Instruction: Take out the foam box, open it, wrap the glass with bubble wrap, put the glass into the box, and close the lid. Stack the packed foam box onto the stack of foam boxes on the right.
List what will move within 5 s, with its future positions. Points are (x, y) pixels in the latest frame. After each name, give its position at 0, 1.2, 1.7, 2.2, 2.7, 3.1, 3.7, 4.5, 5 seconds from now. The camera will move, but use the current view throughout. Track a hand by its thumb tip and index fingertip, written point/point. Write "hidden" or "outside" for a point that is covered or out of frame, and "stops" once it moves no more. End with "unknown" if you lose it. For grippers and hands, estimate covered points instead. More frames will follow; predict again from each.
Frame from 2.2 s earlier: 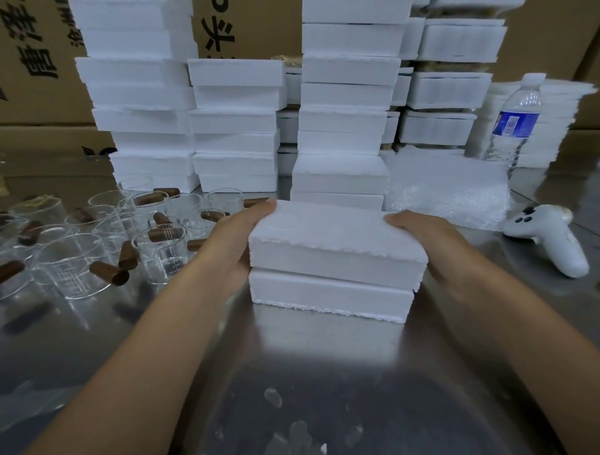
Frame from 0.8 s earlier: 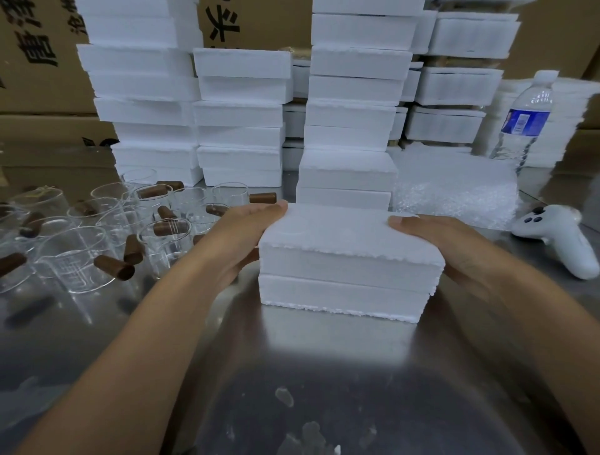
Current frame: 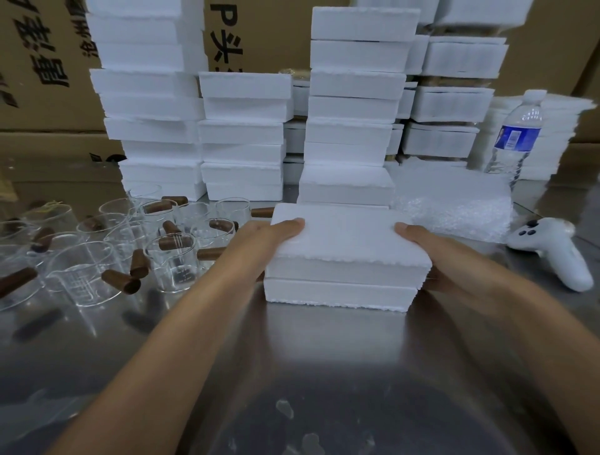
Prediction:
closed white foam box: (345, 255) (337, 99) (320, 135) (315, 128) stops
left hand: (304, 220)/(298, 230) (319, 272)/(323, 278) (316, 278)/(329, 272) (327, 291)/(318, 308) unknown
right hand: (390, 226)/(375, 244) (395, 96)/(405, 101) (366, 120)/(377, 133) (385, 110)/(421, 126) unknown

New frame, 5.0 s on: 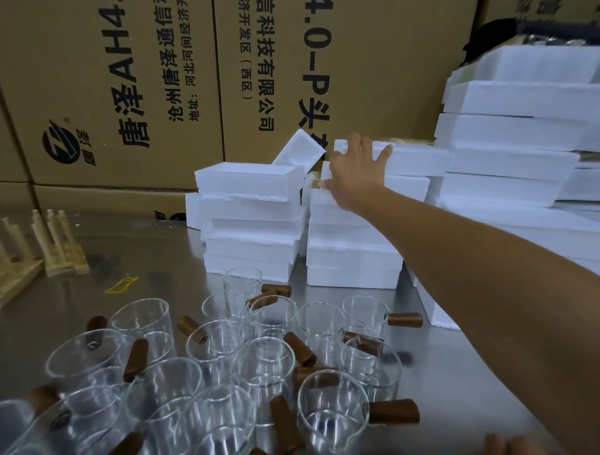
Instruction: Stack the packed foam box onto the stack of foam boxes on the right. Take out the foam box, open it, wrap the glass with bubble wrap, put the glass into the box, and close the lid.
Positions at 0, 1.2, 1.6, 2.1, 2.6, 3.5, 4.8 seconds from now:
white foam box tray half: hidden hidden outside outside outside (599, 363) (514, 389)

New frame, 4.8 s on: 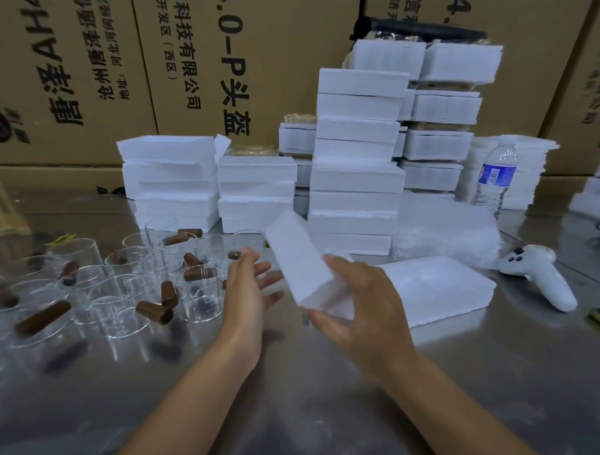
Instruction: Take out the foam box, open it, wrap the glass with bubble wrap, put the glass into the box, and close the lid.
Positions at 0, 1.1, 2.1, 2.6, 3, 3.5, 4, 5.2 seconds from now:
white foam box tray half: (309, 263) (350, 310) (315, 337) stops
white foam box lid half: (431, 289) (454, 280) (448, 305) stops
glass cup with wooden handle: (201, 295) (201, 295) (201, 295) (228, 264) (254, 235) (291, 192) (325, 225) (276, 215)
left hand: (248, 247)/(267, 251) (332, 308)/(334, 311) (265, 247)/(274, 257) (200, 242)/(211, 241) (196, 239)/(208, 240) (234, 216)/(227, 209) (301, 219)/(327, 229) (256, 213)/(286, 214)
right hand: (305, 299)/(330, 250) (432, 281)/(432, 282) (339, 251)/(336, 248) (228, 281)/(239, 284) (229, 269)/(231, 278) (333, 205)/(320, 223) (388, 216)/(377, 228) (438, 164)/(431, 165)

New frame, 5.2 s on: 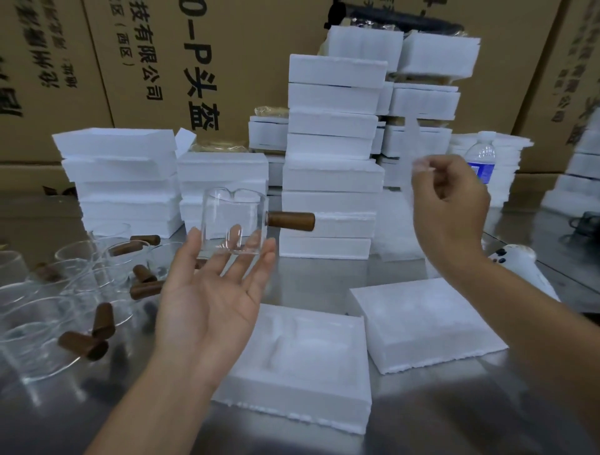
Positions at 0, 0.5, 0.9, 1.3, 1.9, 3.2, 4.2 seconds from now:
glass cup with wooden handle: (234, 221) (171, 200) (260, 228) (309, 250) (359, 213) (366, 209) (388, 197)
clear bubble wrap bag: (417, 178) (296, 314) (336, 334) (336, 334) (346, 323) (307, 280) (312, 308)
left hand: (206, 220)/(248, 220) (137, 207)/(196, 198) (230, 221)/(262, 211) (287, 244)/(298, 229) (327, 303)/(316, 284) (263, 257)/(276, 245) (308, 269)/(301, 269)
right hand: (422, 160)/(414, 161) (215, 353)/(220, 348) (323, 254)/(343, 204) (331, 253)/(323, 244) (377, 231)/(373, 225) (376, 228)/(368, 224) (370, 224)/(363, 225)

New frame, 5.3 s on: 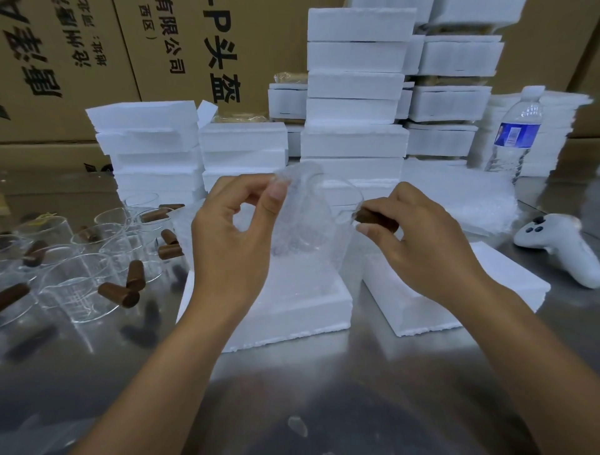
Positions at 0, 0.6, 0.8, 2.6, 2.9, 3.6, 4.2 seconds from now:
glass cup with wooden handle: (323, 214) (348, 180) (349, 172) hidden (319, 204) (258, 216) (254, 212)
clear bubble wrap bag: (286, 225) (296, 179) (305, 186) (344, 236) (344, 224) (303, 192) (304, 167)
left hand: (283, 177)/(288, 177) (354, 219)/(346, 178) (270, 156)/(191, 113) (327, 222)/(253, 132) (306, 221)/(260, 149) (250, 181)/(268, 177) (217, 184)/(265, 172)
right hand: (359, 219)/(353, 211) (347, 217)/(344, 223) (355, 207)/(350, 210) unknown

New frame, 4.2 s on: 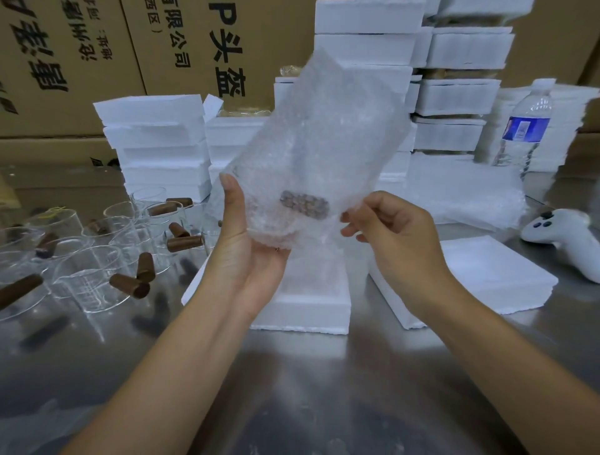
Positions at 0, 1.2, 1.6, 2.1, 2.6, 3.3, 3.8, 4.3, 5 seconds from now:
glass cup with wooden handle: (262, 205) (308, 211) (325, 225) (290, 208) (307, 222) (318, 240) (320, 240) (330, 239) (318, 233)
clear bubble wrap bag: (314, 159) (366, 158) (363, 192) (327, 162) (342, 170) (344, 191) (352, 217) (339, 222) (327, 230)
left hand: (227, 176)/(274, 165) (317, 197)/(314, 178) (355, 248)/(325, 173) (297, 203)/(289, 180) (326, 219)/(315, 199) (352, 248)/(332, 217) (353, 248)/(346, 211) (363, 267)/(341, 198) (360, 256)/(319, 203)
right hand: (345, 198)/(344, 211) (379, 173)/(371, 196) (377, 179)/(383, 207) (383, 182)/(366, 184) (378, 183)/(375, 192) (352, 206)/(342, 204) (359, 215)/(345, 224) (349, 204)/(374, 191) (338, 218)/(332, 221)

